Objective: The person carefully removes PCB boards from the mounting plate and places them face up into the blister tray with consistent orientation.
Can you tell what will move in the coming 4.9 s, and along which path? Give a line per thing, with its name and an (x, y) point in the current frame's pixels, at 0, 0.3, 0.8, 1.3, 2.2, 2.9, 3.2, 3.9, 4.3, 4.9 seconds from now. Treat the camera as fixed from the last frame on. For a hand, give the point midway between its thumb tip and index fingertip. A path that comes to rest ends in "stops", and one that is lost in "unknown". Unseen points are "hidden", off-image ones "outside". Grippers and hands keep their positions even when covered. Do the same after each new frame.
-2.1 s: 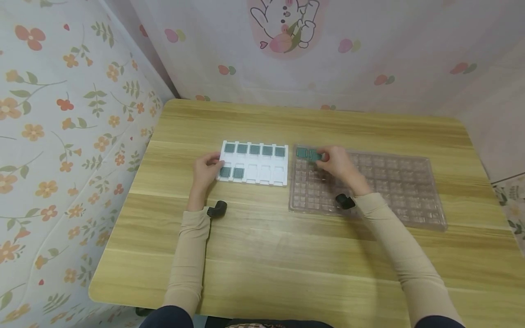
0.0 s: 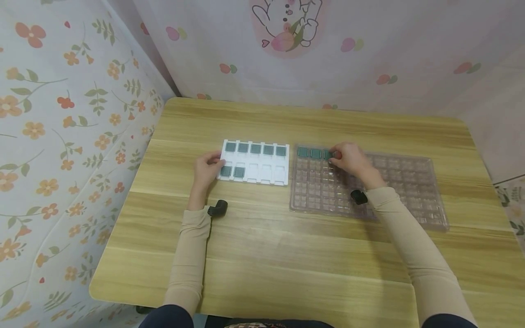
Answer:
right hand: (334, 156) (334, 157) (331, 155) (326, 155) (317, 157) (310, 158) (306, 160) (296, 163) (290, 164) (284, 166)

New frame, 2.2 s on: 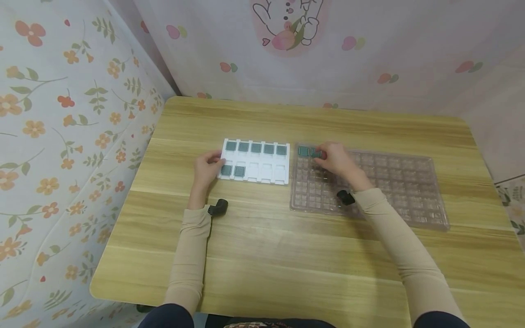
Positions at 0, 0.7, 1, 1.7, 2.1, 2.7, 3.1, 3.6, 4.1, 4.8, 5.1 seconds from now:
right hand: (317, 156) (311, 158) (306, 159) (296, 162) (290, 163) (285, 165) (279, 165) (272, 166) (266, 167) (256, 170) (251, 171)

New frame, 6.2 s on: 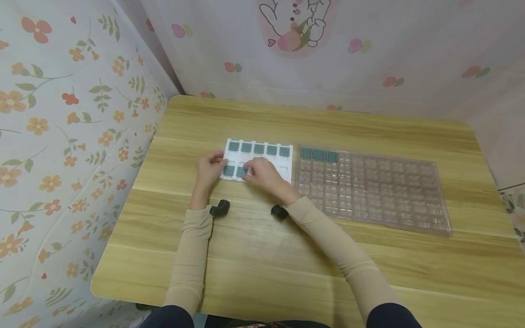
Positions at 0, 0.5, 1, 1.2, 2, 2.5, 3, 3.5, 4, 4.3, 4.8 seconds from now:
small green square PCB: (242, 171) (242, 172) (242, 172) (242, 171) (247, 169) (256, 167) (267, 166) (276, 163) (286, 162) (294, 161) (305, 158)
right hand: (245, 173) (245, 172) (245, 172) (244, 172) (251, 169) (259, 167) (269, 166) (279, 163) (290, 162) (297, 161) (308, 159)

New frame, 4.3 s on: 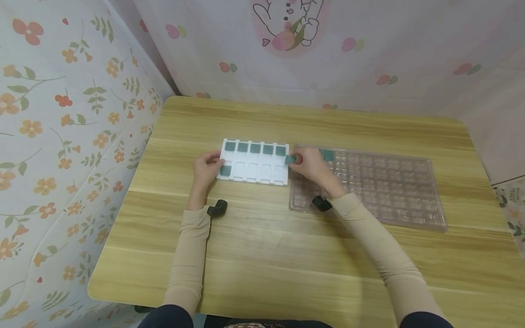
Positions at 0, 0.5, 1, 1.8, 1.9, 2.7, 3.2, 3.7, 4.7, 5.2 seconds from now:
small green square PCB: (290, 159) (301, 157) (303, 159) stops
right hand: (293, 160) (304, 158) (307, 161) (306, 163) (306, 163) (302, 162) (293, 161) (283, 163) (258, 167) (246, 169)

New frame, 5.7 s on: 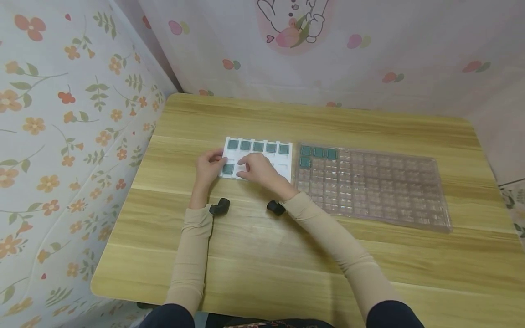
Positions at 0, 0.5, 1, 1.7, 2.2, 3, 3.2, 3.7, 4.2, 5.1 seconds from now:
small green square PCB: (228, 169) (228, 169) (228, 169) (228, 169) (229, 169) (228, 168) (228, 168) (229, 168) (236, 167) (256, 160)
right hand: (240, 169) (236, 170) (233, 169) (232, 170) (232, 170) (234, 172) (234, 172) (236, 173) (242, 171) (260, 160)

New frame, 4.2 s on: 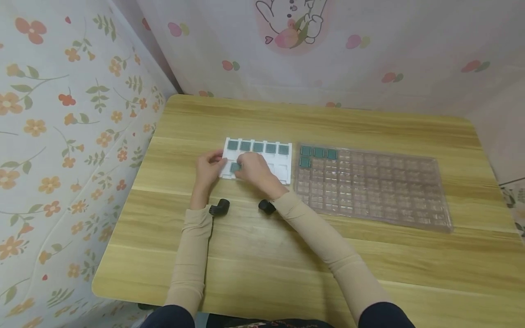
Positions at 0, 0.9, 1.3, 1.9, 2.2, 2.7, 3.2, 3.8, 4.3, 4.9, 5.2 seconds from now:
small green square PCB: (235, 168) (256, 161) (268, 158) (285, 156) (293, 156) (304, 160) (314, 161) (319, 163) stops
right hand: (242, 171) (260, 160) (271, 158) (289, 157) (296, 159) (308, 162) (318, 163) (325, 164) stops

